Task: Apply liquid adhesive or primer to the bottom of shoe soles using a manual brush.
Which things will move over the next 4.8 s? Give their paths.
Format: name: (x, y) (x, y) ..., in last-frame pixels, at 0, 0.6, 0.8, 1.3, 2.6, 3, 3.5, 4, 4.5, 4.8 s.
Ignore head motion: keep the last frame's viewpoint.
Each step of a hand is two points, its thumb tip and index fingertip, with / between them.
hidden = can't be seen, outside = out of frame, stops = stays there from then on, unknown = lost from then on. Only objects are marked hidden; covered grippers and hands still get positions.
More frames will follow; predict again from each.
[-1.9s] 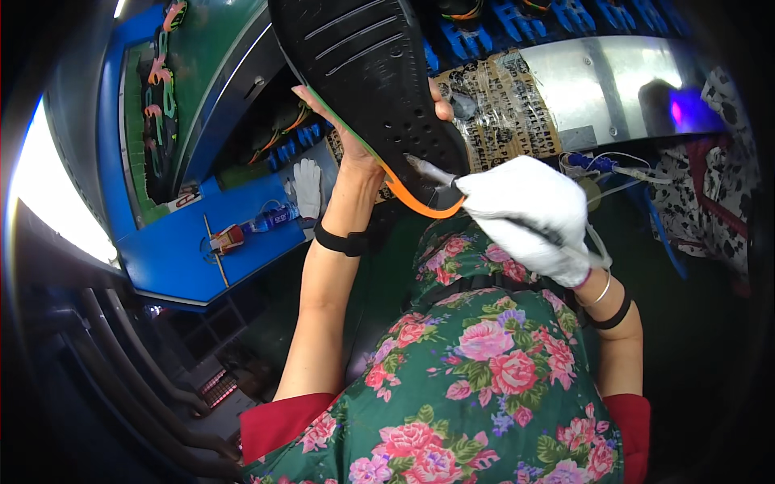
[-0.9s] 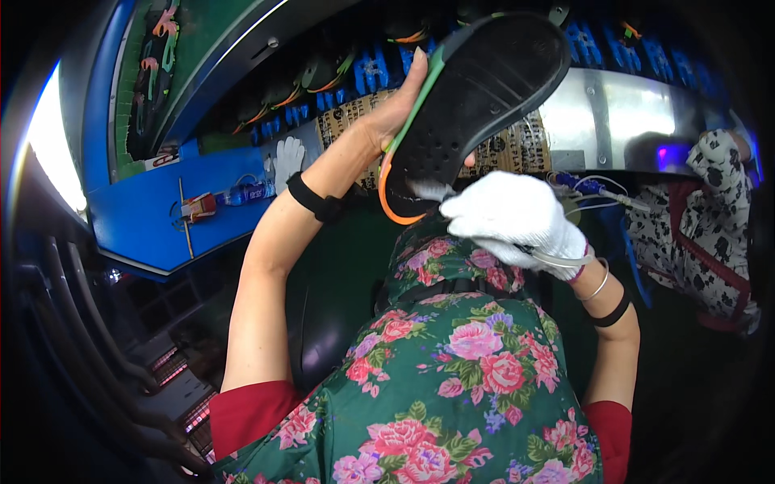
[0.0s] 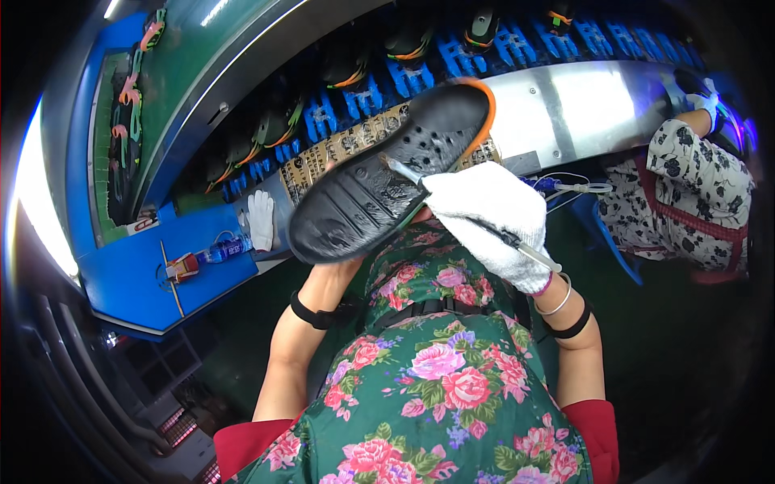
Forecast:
black shoe sole with orange and green rim: (387, 175) (404, 161) (404, 160) (421, 164) (371, 114) (346, 123) (333, 120) (337, 117) (369, 102) (390, 110)
glue brush with feed tube: (426, 183) (410, 151) (409, 118) (417, 101) (384, 178) (377, 226) (388, 212) (382, 258) (389, 199) (395, 258)
left hand: (320, 176)/(380, 160) (352, 174)/(427, 161) (363, 165)/(433, 150) (380, 171)/(438, 155) (332, 131)/(421, 99) (304, 137)/(398, 87) (283, 141)/(368, 80) (284, 128)/(392, 88) (288, 105)/(405, 80) (329, 97)/(407, 93)
right hand: (445, 217)/(435, 201) (448, 214)/(423, 194) (444, 187)/(416, 167) (446, 186)/(420, 156) (418, 220)/(400, 208) (417, 253)/(399, 244) (415, 257)/(396, 247) (417, 271)/(404, 259) (427, 241)/(407, 229) (434, 283)/(409, 276)

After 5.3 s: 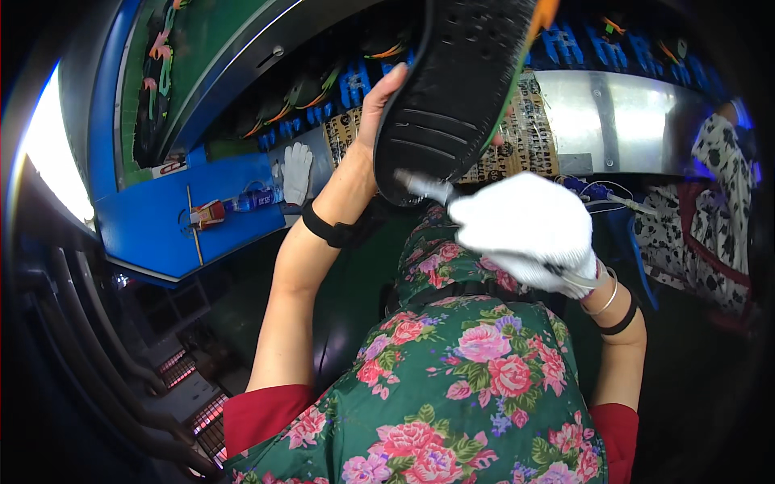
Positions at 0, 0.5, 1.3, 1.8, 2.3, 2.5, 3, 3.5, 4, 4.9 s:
black shoe sole with orange and green rim: (454, 85) (427, 82) (464, 108) (390, 115) (170, 110) hidden hidden hidden hidden hidden
glue brush with feed tube: (448, 196) (460, 142) (504, 76) (467, 224) (485, 159) (471, 157) (457, 163) (502, 163) (570, 206) (562, 140)
left hand: (395, 56)/(478, 73) (364, 72)/(479, 56) (412, 107)/(482, 103) (326, 140)/(424, 105) (151, 132)/(182, 68) (170, 116)/(197, 84) (172, 88)/(157, 99) outside unknown
right hand: (474, 247)/(458, 236) (477, 204)/(463, 188) (527, 120)/(513, 98) (497, 239)/(493, 226) (502, 166)/(502, 143) (488, 163)/(487, 145) (472, 169)/(470, 154) (506, 175)/(507, 157) (570, 214)/(577, 202) (570, 167)/(574, 131)

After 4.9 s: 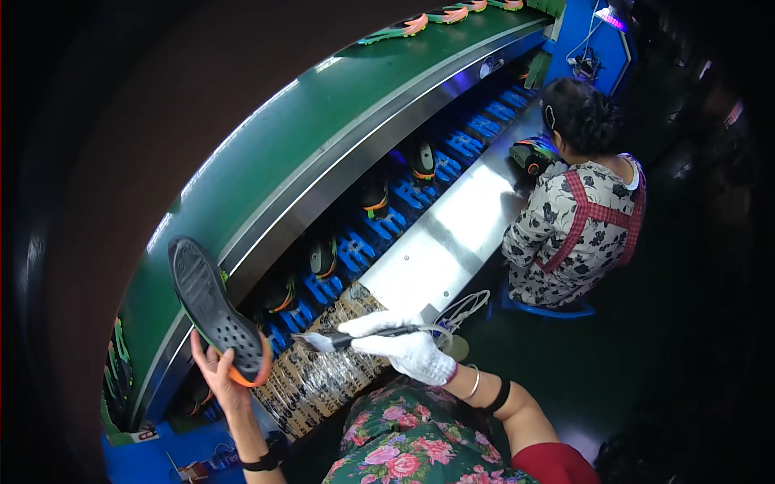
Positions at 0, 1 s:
glue brush with feed tube: (344, 341) (273, 323)
black shoe sole with orange and green rim: (216, 312) (314, 361)
left hand: (224, 348)/(206, 327) (278, 379)/(321, 340)
right hand: (358, 349)/(347, 331) (314, 363)/(283, 353)

